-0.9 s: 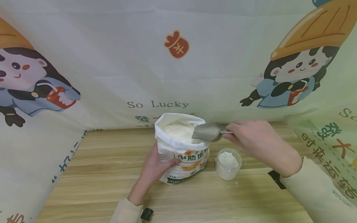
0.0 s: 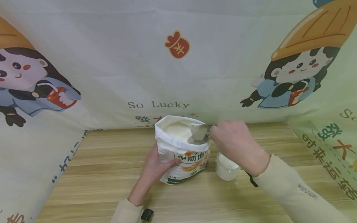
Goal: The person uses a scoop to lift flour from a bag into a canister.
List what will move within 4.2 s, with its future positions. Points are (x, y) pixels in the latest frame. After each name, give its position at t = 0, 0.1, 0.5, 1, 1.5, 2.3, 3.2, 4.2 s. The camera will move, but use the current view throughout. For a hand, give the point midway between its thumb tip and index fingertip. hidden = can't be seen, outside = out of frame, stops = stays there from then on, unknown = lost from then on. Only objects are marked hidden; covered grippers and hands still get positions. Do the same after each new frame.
metal scoop: (201, 133) (200, 134) (196, 133) (192, 133) (190, 132) (193, 130) (212, 130) (241, 133)
right hand: (210, 137) (211, 136) (203, 136) (198, 137) (197, 137) (199, 134) (218, 135) (244, 138)

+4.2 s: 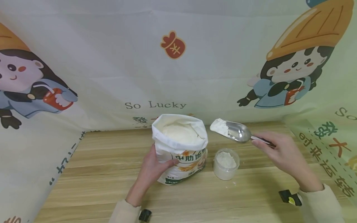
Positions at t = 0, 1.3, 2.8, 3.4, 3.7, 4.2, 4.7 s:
metal scoop: (238, 132) (256, 157) (247, 155) (248, 153) (248, 152) (258, 148) (259, 155)
right hand: (241, 137) (259, 158) (250, 153) (252, 151) (255, 153) (260, 157) (259, 163)

